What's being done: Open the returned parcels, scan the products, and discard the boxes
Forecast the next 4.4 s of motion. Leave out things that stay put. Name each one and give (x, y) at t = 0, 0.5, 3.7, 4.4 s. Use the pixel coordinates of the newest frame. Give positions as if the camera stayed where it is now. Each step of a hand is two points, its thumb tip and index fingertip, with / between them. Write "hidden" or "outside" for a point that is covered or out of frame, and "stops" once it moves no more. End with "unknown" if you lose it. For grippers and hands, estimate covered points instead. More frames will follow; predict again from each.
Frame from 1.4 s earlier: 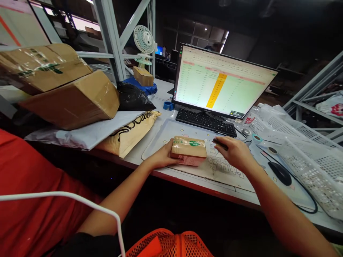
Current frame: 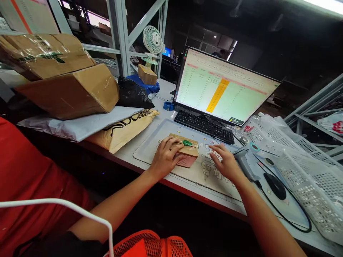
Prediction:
black and yellow utility knife: (238, 166) (234, 175) stops
clear bubble wrap: hidden (183, 145) hidden (180, 157)
left hand: (184, 154)/(185, 144) (183, 157)/(182, 152) unknown
right hand: (213, 157)/(209, 150) (191, 131)/(196, 141) outside (254, 242)/outside

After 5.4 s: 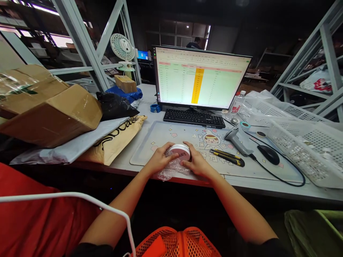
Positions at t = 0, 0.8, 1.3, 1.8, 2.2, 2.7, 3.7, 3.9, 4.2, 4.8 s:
small round white jar: (178, 156) (178, 119) (176, 129) (177, 126) (185, 133) (191, 135) (187, 131) (180, 129) (181, 131) (175, 123)
round white jar lid: (178, 149) (180, 118) (177, 128) (178, 125) (188, 133) (197, 135) (191, 131) (186, 129) (184, 130) (193, 127)
left hand: (179, 154)/(177, 148) (181, 117)/(177, 117) (179, 126)/(175, 125) (179, 126)/(175, 123) (190, 142)/(188, 130) (193, 150)/(196, 125) (189, 136)/(191, 122) (178, 119)/(189, 123) (182, 120)/(189, 127) (167, 110)/(181, 116)

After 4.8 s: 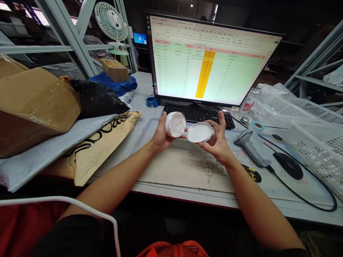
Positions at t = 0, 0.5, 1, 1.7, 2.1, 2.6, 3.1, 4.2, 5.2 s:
small round white jar: (175, 125) (180, 131) (187, 141) (186, 137) (182, 135) (184, 138) (187, 138) (182, 137) (184, 136)
round white jar lid: (200, 133) (191, 144) (193, 144) (195, 146) hidden hidden hidden hidden (192, 137)
white tissue padding: (177, 126) (182, 131) (190, 141) (188, 137) (191, 137) (191, 133) (199, 132) (186, 134) (187, 134)
left hand: (165, 109)/(183, 116) (174, 114)/(190, 125) (188, 124)/(199, 138) (182, 119)/(199, 131) (179, 119)/(193, 128) (179, 123)/(196, 128) (182, 122)/(199, 129) (179, 123)/(192, 130) (179, 123)/(191, 128)
right hand: (199, 143)/(221, 112) (199, 138)/(197, 134) (195, 145)/(193, 145) (200, 134)/(200, 135) (199, 138)/(206, 146) (192, 141)/(195, 147) (193, 138)/(200, 128) (188, 146)/(180, 133) (189, 146)/(196, 126)

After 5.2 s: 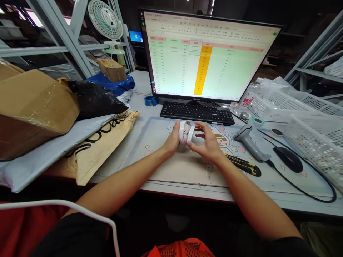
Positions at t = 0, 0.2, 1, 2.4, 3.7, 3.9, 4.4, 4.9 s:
small round white jar: (183, 133) (185, 135) (192, 145) (195, 144) (190, 139) stops
round white jar lid: (191, 134) (190, 135) (199, 143) hidden hidden hidden hidden hidden
left hand: (177, 120)/(190, 125) (182, 120)/(193, 125) (200, 153)/(201, 131) (198, 158)/(199, 140) (196, 148)/(195, 140) stops
right hand: (188, 143)/(194, 123) (187, 142)/(194, 124) (194, 138)/(187, 132) (245, 145)/(254, 141) (261, 148)/(262, 139) (279, 150)/(281, 142) (281, 153)/(282, 146) (282, 154)/(282, 147)

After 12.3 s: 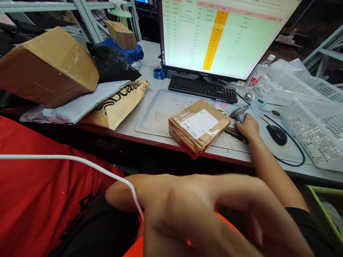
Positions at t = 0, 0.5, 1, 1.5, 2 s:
grey barcode scanner: (241, 116) (240, 112) (238, 105) (241, 117) (234, 114)
flat taped cardboard parcel with printing: (199, 126) (196, 128) (195, 128) (186, 131) (170, 117)

